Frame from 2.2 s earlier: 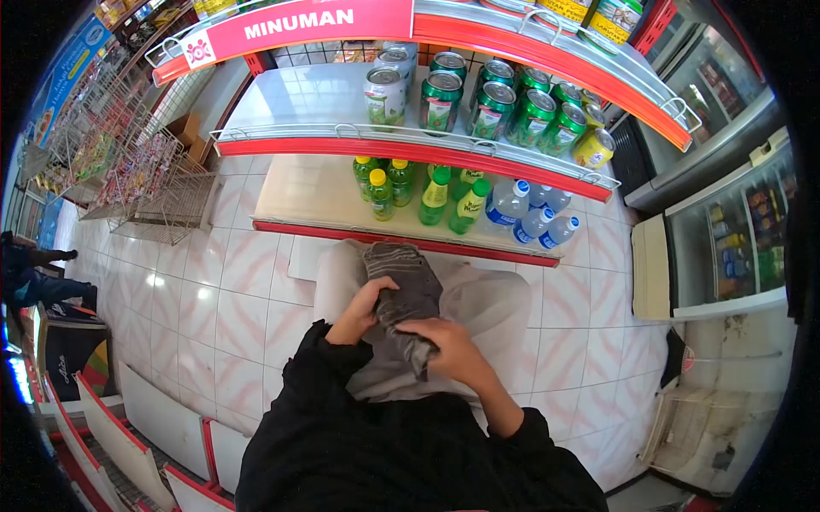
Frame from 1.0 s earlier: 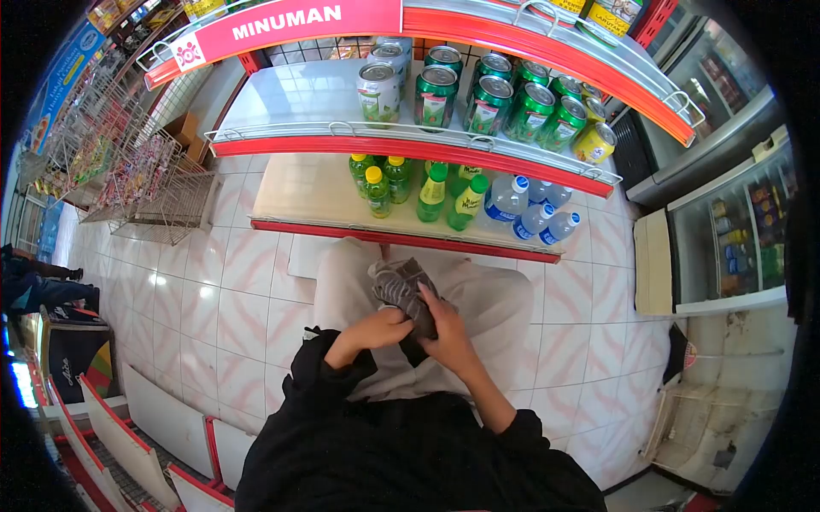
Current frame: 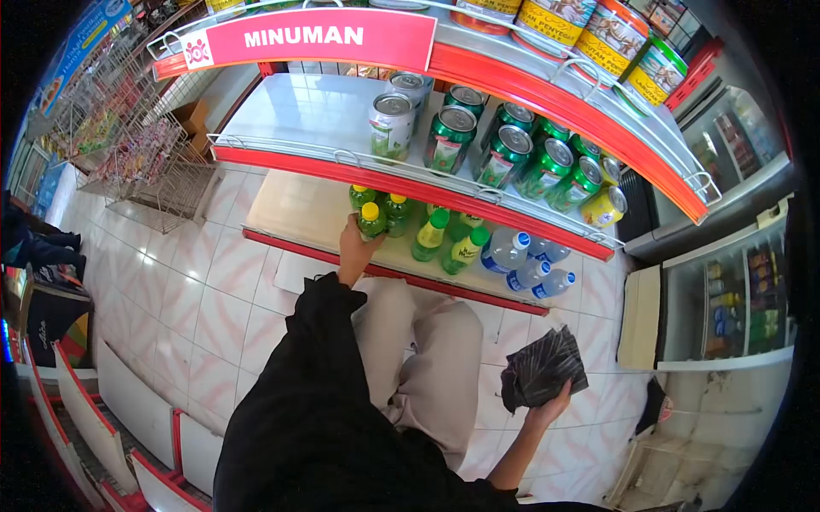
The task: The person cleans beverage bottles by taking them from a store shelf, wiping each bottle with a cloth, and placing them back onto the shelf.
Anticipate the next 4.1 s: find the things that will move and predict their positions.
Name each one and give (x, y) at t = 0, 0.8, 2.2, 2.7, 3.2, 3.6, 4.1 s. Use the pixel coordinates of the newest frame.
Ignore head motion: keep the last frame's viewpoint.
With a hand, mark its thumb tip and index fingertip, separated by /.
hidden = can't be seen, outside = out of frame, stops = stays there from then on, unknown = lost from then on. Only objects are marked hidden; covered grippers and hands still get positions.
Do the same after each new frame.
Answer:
gray striped cloth: (543, 369) (395, 309) (413, 296) (406, 282) (408, 303) (422, 310) (419, 325)
green tea bottle with yellow cap: (370, 221) (377, 311) (390, 317) (392, 332) (379, 334) (393, 339) (393, 331)
left hand: (385, 236)/(367, 215) (376, 290)/(397, 280) (381, 285)/(403, 284) (391, 297)/(412, 305) (375, 289)/(400, 290) (400, 302)/(414, 305) (405, 313)/(405, 309)
right hand: (570, 380)/(566, 367) (368, 348)/(381, 317) (405, 291)/(418, 276) (407, 267)/(408, 260) (403, 299)/(409, 282) (423, 297)/(426, 286) (419, 321)/(424, 310)

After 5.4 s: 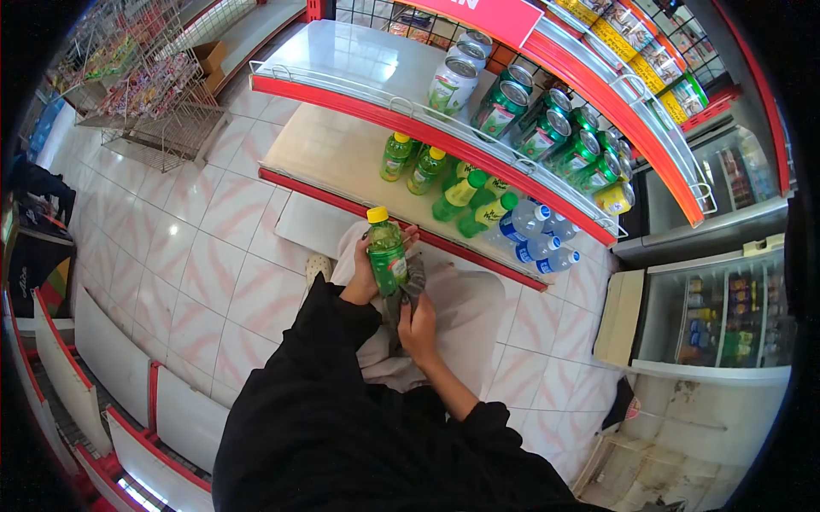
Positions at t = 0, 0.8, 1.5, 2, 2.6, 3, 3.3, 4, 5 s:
gray striped cloth: (405, 294) (411, 329) (400, 285) (368, 259) (385, 222) (398, 229) (412, 238) (377, 213) (444, 250)
green tea bottle with yellow cap: (387, 255) (387, 256) (386, 237) (364, 222) (379, 272) (375, 266) (372, 264) (367, 273) (382, 262)
left hand: (366, 236)/(402, 224) (358, 224)/(396, 217) (358, 215)/(398, 214) (342, 209)/(392, 196) (355, 233)/(394, 229) (355, 251)/(393, 231) (357, 251)/(397, 227) (354, 256)/(385, 230) (393, 263)/(402, 247)
right hand: (402, 305)/(411, 290) (422, 296)/(412, 291) (400, 306)/(407, 293) (363, 274)/(369, 252) (378, 203)/(382, 189) (384, 223)/(381, 209) (395, 234)/(393, 220) (371, 219)/(380, 206) (449, 223)/(456, 217)

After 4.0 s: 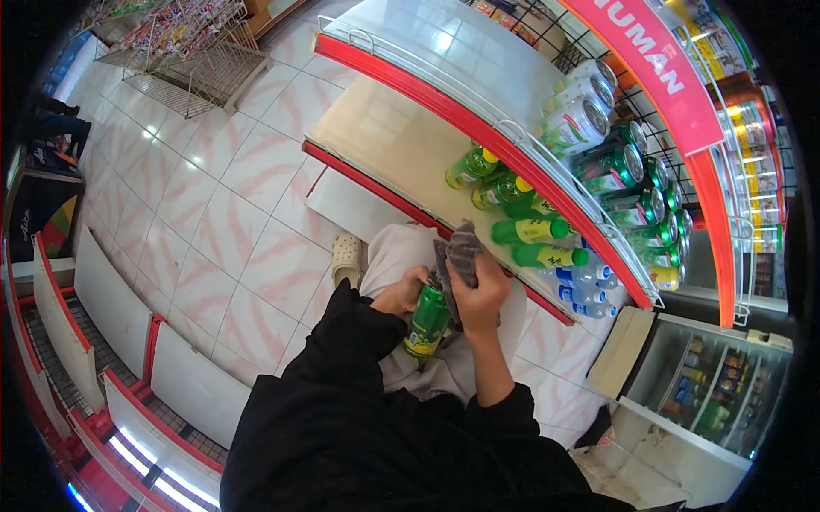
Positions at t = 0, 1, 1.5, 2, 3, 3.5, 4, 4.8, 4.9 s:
gray striped cloth: (460, 260) (521, 317) (548, 351) (537, 342) (536, 341) (530, 327) (535, 337) (536, 381) (538, 385)
green tea bottle with yellow cap: (429, 314) (451, 306) (431, 210) (391, 135) (378, 114) (396, 121) (393, 115) (401, 107) (401, 107)
left hand: (412, 282)/(449, 257) (460, 309)/(471, 291) (451, 215)/(434, 189) (410, 128)/(389, 118) (389, 122)/(381, 96) (412, 108)/(404, 87) (406, 125)/(393, 99) (484, 187)/(483, 153) (480, 198)/(480, 166)
right hand: (452, 265)/(465, 253) (535, 293)/(541, 284) (574, 336)/(570, 329) (561, 327)/(554, 323) (552, 331)/(553, 324) (542, 317)/(546, 311) (548, 327)/(550, 320) (550, 378)/(553, 370) (548, 381)/(553, 372)

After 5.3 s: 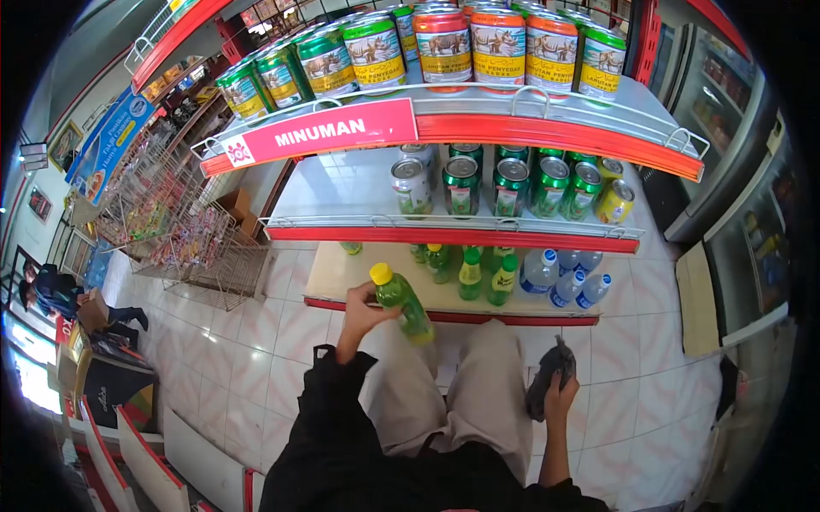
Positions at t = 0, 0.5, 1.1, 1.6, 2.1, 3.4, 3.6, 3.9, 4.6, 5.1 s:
gray striped cloth: (550, 378) (450, 374) (398, 336) (434, 381) (422, 353) (434, 390) (407, 356) (398, 332) (410, 370) (411, 359)
green tea bottle with yellow cap: (401, 303) (419, 373) (417, 374) (433, 365) (427, 377) (428, 355) (416, 352) (419, 371) (411, 351) (406, 370)
left hand: (397, 312)/(388, 285) (398, 351)/(426, 346) (392, 338)/(411, 327) (406, 344)/(408, 333) (408, 340)/(424, 332) (406, 333)/(434, 328) (394, 332)/(421, 324) (395, 336)/(417, 326) (387, 332)/(417, 325) (381, 350)/(409, 338)
right hand: (557, 369)/(557, 361) (442, 397)/(447, 368) (394, 356)/(399, 334) (415, 397)/(416, 375) (413, 367)/(419, 342) (423, 408)/(426, 385) (405, 375)/(405, 351) (394, 350)/(397, 328) (406, 388)/(406, 364) (405, 379)/(405, 363)

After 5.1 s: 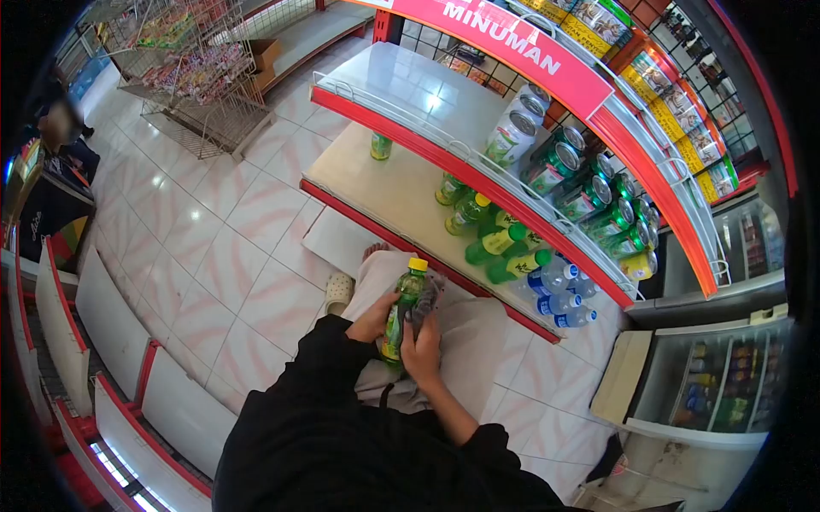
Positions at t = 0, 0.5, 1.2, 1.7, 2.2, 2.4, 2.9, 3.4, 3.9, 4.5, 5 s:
gray striped cloth: (424, 305) (407, 334) (419, 308) (435, 316) (440, 324) (440, 335) (439, 326) (452, 324) (458, 310) (510, 326) (500, 311)
green tea bottle with yellow cap: (402, 310) (398, 304) (397, 305) (404, 320) (410, 330) (412, 334) (412, 333) (418, 324) stops
left hand: (396, 281)/(426, 280) (394, 275)/(432, 269) (395, 283)/(433, 265) (402, 305)/(416, 307) (412, 314)/(423, 315) (418, 318)/(430, 309) (423, 325)/(433, 310) (424, 317)/(436, 302) (423, 310)/(436, 296) (432, 315)/(447, 294) (421, 297)/(447, 296)
right hand: (409, 323)/(416, 306) (392, 352)/(406, 329) (408, 323)/(416, 307) (421, 283)/(421, 277) (434, 297)/(433, 289) (443, 306)/(447, 296) (435, 294)/(441, 287) (471, 309)/(466, 301) (453, 342)/(474, 316) (528, 331)/(534, 315) (523, 308)/(531, 287)

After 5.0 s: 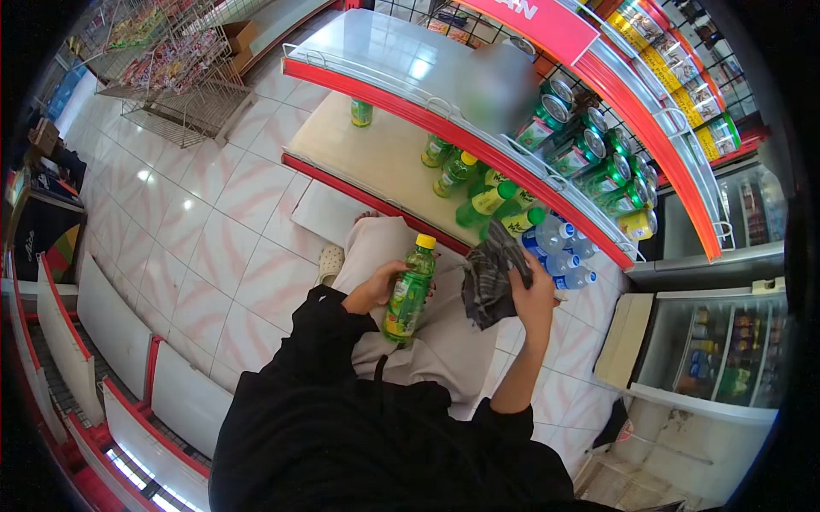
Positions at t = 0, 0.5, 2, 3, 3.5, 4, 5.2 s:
gray striped cloth: (492, 274) (428, 257) (412, 298) (465, 296) (392, 298) (362, 296) (355, 296)
green tea bottle with yellow cap: (409, 291) (403, 303) (417, 289) (378, 281) (380, 279) (345, 295) (344, 289)
left hand: (408, 262)/(436, 260) (401, 242)/(425, 247) (407, 252)/(423, 253) (388, 285)/(387, 258) (383, 299)/(374, 268) (357, 297)/(342, 278) (331, 269)/(331, 235)
right hand: (517, 269)/(524, 247) (448, 254)/(461, 225) (412, 315)/(428, 285) (488, 293)/(483, 285) (399, 306)/(404, 281) (373, 307)/(376, 277) (363, 308)/(369, 271)

